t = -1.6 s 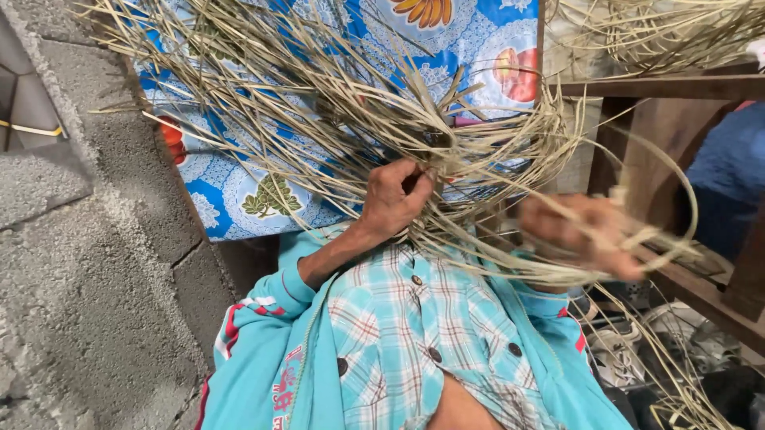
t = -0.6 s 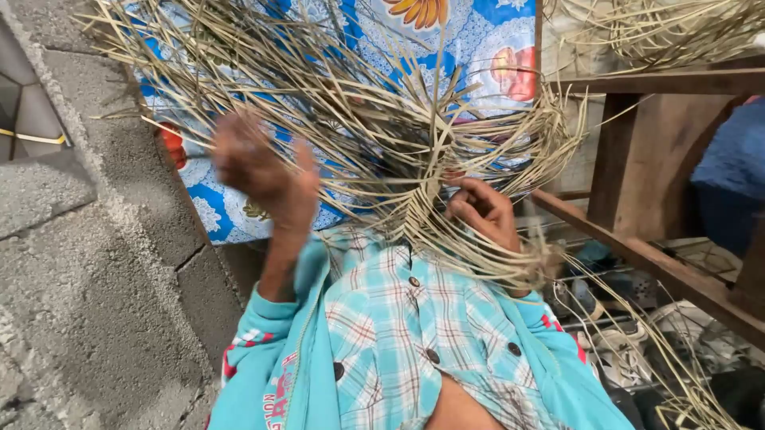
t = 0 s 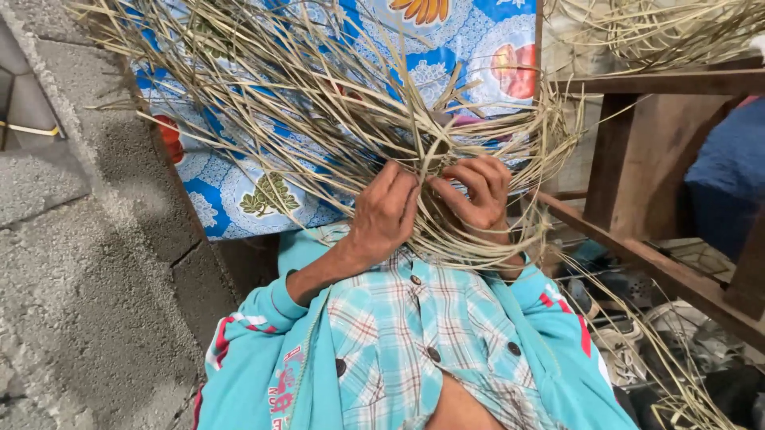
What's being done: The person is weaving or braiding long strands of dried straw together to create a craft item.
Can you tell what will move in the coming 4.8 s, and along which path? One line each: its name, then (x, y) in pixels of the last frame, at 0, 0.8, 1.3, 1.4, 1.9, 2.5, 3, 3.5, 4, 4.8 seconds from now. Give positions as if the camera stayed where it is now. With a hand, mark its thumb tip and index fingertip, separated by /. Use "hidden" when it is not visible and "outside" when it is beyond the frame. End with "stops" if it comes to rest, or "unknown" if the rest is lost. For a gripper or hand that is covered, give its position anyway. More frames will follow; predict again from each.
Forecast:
left hand: (415, 185)/(415, 192) (423, 185)/(423, 186) (419, 184)/(424, 187) (417, 175)/(426, 179) (424, 174)/(428, 176) (428, 169)/(431, 165) (421, 164)/(430, 157) (425, 154)/(428, 156) (446, 191)/(430, 166) (218, 119)/(160, 120)
right hand: (427, 190)/(428, 184) (432, 201)/(426, 192) (433, 179)/(432, 175) (435, 188)/(434, 179) (432, 179)/(443, 170) (440, 168)/(437, 160) (432, 177)/(435, 167) (432, 188)/(442, 182) (577, 257)/(563, 252) (469, 195)/(466, 176)

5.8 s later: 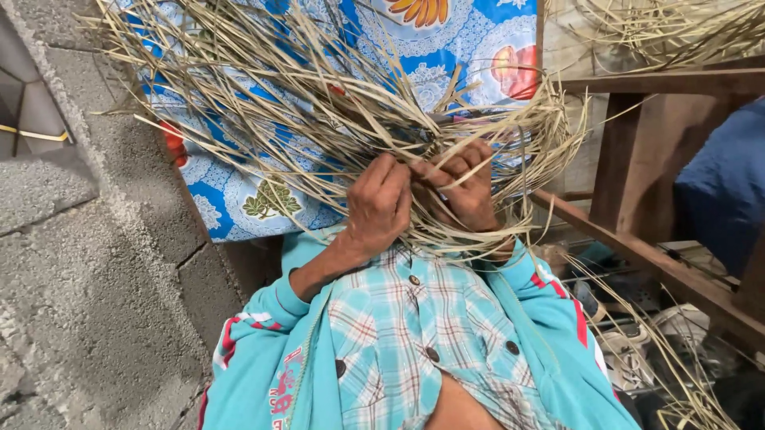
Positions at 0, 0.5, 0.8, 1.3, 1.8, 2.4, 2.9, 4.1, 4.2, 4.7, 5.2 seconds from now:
straw braid with long loose strands: (416, 182) (420, 179) (424, 179) (425, 180) (428, 183) (428, 179) (430, 176) (426, 182) stops
left hand: (403, 177)/(413, 179) (413, 171)/(416, 166) (413, 178)/(420, 173) (415, 172)/(423, 172) (415, 182)/(420, 172) (421, 172)/(429, 167) (422, 158)/(425, 152) (267, 130)/(187, 113) (354, 150)/(317, 130) (415, 173)/(419, 178) (412, 182)/(422, 177)
right hand: (410, 179)/(415, 171) (418, 189)/(417, 186) (422, 179)/(421, 172) (424, 181)/(428, 178) (437, 189)/(440, 172) (433, 165)/(429, 160) (429, 198)/(436, 186) (451, 194)/(448, 166) (448, 191)/(445, 163) (441, 209)/(444, 196) (424, 185)/(420, 180)

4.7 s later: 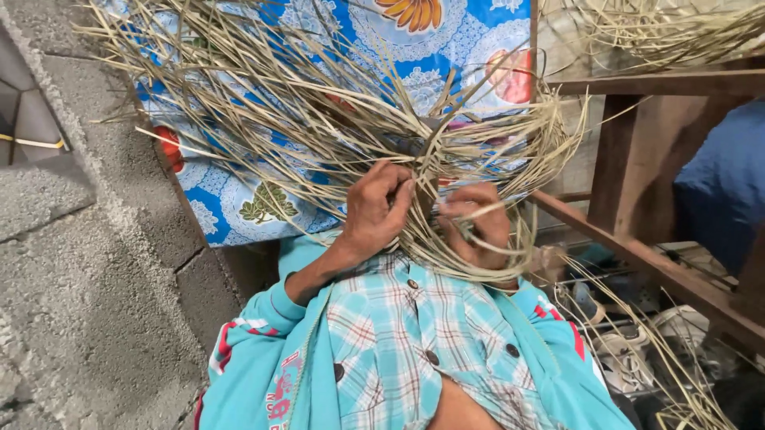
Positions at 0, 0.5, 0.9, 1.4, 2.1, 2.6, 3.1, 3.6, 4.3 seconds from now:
left hand: (410, 181)/(414, 185) (407, 190)/(417, 185) (415, 175)/(415, 177) (418, 183)/(424, 182) (421, 183)/(429, 178) (436, 178)/(429, 172) (400, 152)/(401, 161) (413, 173)/(401, 160) (412, 179)/(415, 185)
right hand: (436, 217)/(439, 204) (418, 193)/(415, 189) (429, 199)/(423, 189) (426, 178)/(430, 171) (435, 179)/(430, 163) (443, 226)/(444, 211) (472, 250)/(459, 230) (452, 206)/(443, 186) (444, 198)/(441, 190)

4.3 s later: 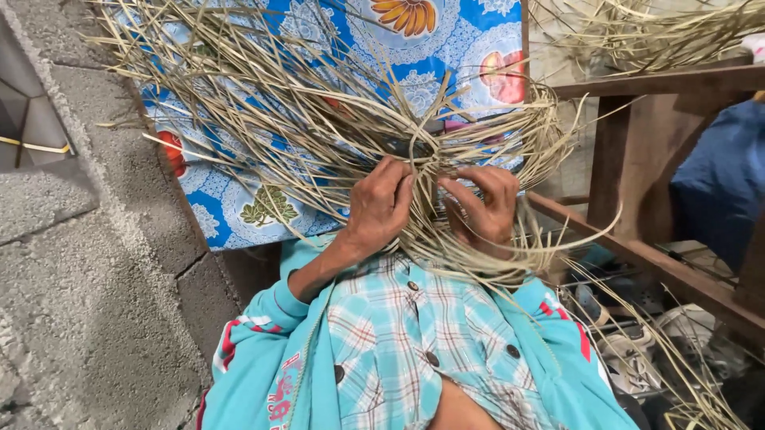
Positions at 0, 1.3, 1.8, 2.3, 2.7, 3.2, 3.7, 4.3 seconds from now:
straw braid with long loose strands: (424, 189) (429, 181) (391, 180) (384, 193) (387, 193) (385, 194) (387, 191) (386, 187)
left hand: (411, 174)/(413, 180) (413, 169)/(418, 163) (374, 154)/(384, 154) (379, 185)/(385, 188) (381, 179)/(383, 177) (381, 176)/(386, 178) (385, 171)/(385, 168) (376, 168)/(379, 162)
right hand: (442, 192)/(439, 183) (426, 163)/(428, 149) (391, 177)/(389, 165) (383, 184)/(385, 171) (384, 205)/(391, 191) (533, 245)/(512, 244) (388, 169)/(383, 161) (382, 183)/(387, 172)

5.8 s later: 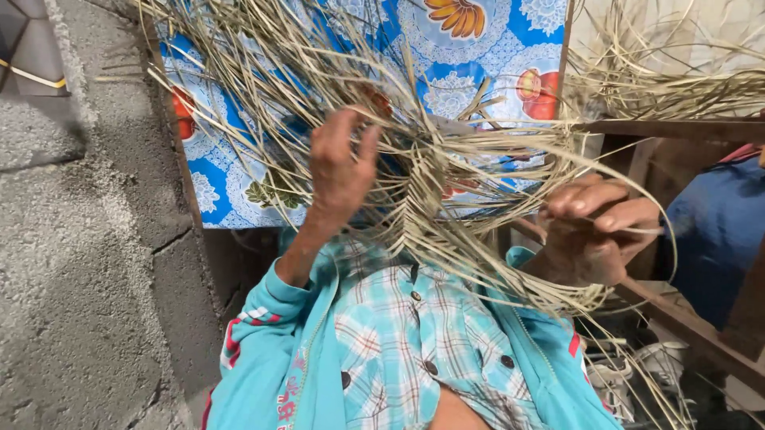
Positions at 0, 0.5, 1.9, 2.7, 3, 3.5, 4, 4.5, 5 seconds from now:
straw braid with long loose strands: (422, 185) (445, 188) (440, 193) (445, 194) (449, 195) (440, 193) stops
left hand: (375, 126)/(368, 120) (460, 179)/(439, 178) (438, 175)/(439, 179) (435, 175)/(447, 180) (439, 179)/(446, 181) (444, 168)/(446, 164) (438, 172)/(441, 164) (437, 169)/(443, 163) (432, 167)/(438, 165)
right hand: (601, 241)/(602, 226) (475, 212)/(474, 197) (450, 200)/(444, 187) (451, 185)/(451, 180) (456, 175)/(454, 177) (452, 158)/(450, 150) (447, 162)/(445, 158) (444, 150)/(443, 149) (441, 165)/(443, 153)

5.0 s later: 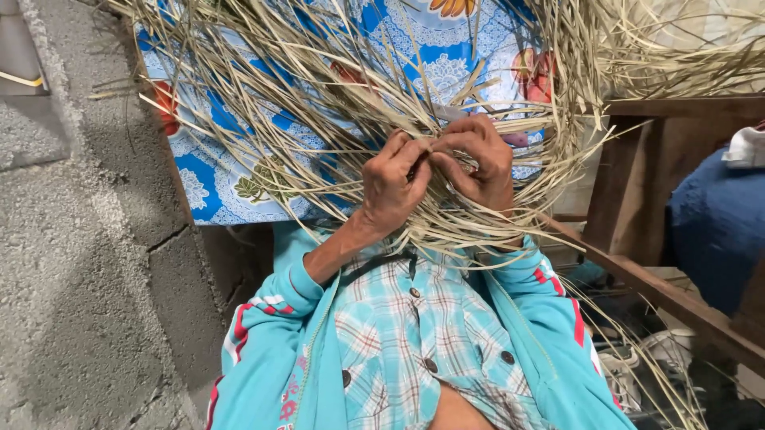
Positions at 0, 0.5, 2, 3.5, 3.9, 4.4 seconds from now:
straw braid with long loose strands: (433, 177) (438, 178) (443, 177) (441, 186) (443, 187) (447, 188)
left hand: (425, 155)/(430, 152) (428, 147)/(443, 143) (440, 158)/(432, 161) (428, 179)/(431, 182) (440, 165)/(444, 167) (435, 176)/(441, 179)
right hand: (432, 152)/(433, 140) (445, 145)/(444, 139) (667, 201)/(643, 201) (443, 184)/(445, 175) (449, 188)/(450, 181) (449, 175)/(450, 160)

